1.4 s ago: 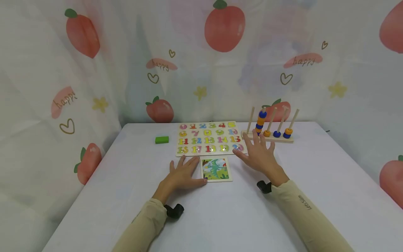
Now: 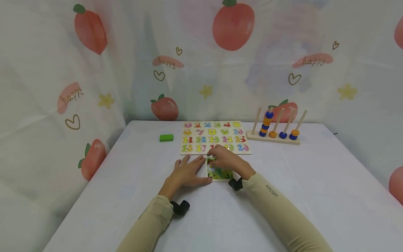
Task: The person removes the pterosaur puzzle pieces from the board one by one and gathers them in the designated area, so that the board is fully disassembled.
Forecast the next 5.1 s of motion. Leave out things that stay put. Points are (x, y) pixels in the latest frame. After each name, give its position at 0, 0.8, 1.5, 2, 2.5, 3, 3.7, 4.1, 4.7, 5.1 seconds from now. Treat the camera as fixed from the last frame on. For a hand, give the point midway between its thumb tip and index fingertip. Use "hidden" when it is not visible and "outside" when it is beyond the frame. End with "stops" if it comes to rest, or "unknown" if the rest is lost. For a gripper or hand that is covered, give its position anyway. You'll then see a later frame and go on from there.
puzzle corner piece with dark tree: (210, 160) (210, 161) (211, 160) (211, 160) (210, 159) (211, 158) (226, 151) (238, 147) (258, 147) (272, 148)
right hand: (215, 161) (216, 163) (216, 161) (218, 159) (218, 158) (221, 156) (235, 148) (248, 144) (267, 145) (281, 145)

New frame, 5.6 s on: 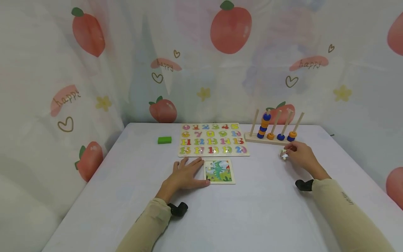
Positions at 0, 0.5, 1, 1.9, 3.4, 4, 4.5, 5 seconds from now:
puzzle corner piece with dark tree: (284, 154) (287, 155) (288, 156) hidden (289, 161) stops
right hand: (293, 150) (296, 153) (296, 153) (277, 149) (230, 156) (219, 166) stops

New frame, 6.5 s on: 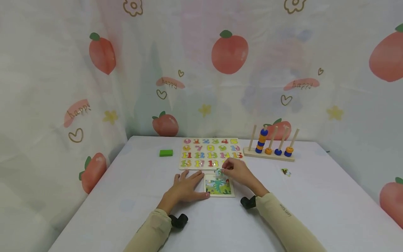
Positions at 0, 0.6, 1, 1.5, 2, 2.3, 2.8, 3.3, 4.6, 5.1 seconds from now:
puzzle edge piece with teal pterosaur head: (219, 172) (232, 168) (242, 164) (255, 163) (269, 162) (278, 162) (291, 166) (296, 169) stops
right hand: (229, 169) (243, 165) (253, 163) (266, 161) (280, 161) (289, 160) (304, 164) (310, 167) (310, 167) (295, 162)

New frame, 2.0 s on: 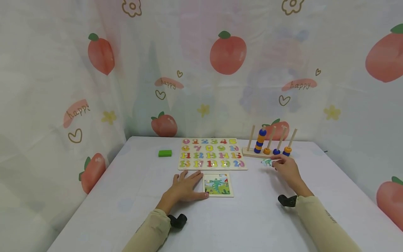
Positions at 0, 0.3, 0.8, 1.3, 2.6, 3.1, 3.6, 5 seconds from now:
puzzle edge piece with teal pterosaur head: (267, 162) (276, 162) (289, 165) (294, 169) stops
right hand: (278, 161) (288, 160) (302, 164) (308, 167) (308, 166) (293, 162) (271, 162) (230, 177)

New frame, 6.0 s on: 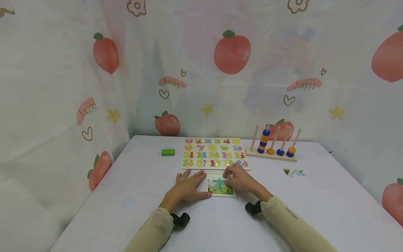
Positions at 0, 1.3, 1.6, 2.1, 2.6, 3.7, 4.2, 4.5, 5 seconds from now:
pale blue puzzle corner piece with red spot: (229, 176) (227, 173) (233, 172) (248, 167) (262, 164) (291, 165) (302, 167) (309, 170) (311, 173)
right hand: (231, 180) (234, 171) (242, 168) (256, 165) (270, 163) (301, 162) (313, 165) (323, 168) (324, 171)

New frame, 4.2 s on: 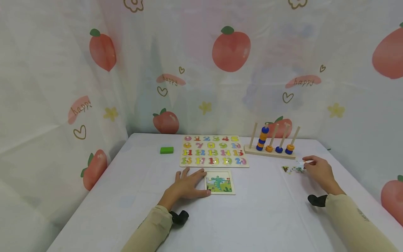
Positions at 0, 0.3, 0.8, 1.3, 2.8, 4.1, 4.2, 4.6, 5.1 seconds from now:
pale blue puzzle corner piece with red spot: (300, 165) (308, 167) (309, 170) stops
right hand: (312, 162) (321, 165) (322, 169) (323, 169) (271, 151) (230, 168) (228, 170) (220, 177) (218, 182)

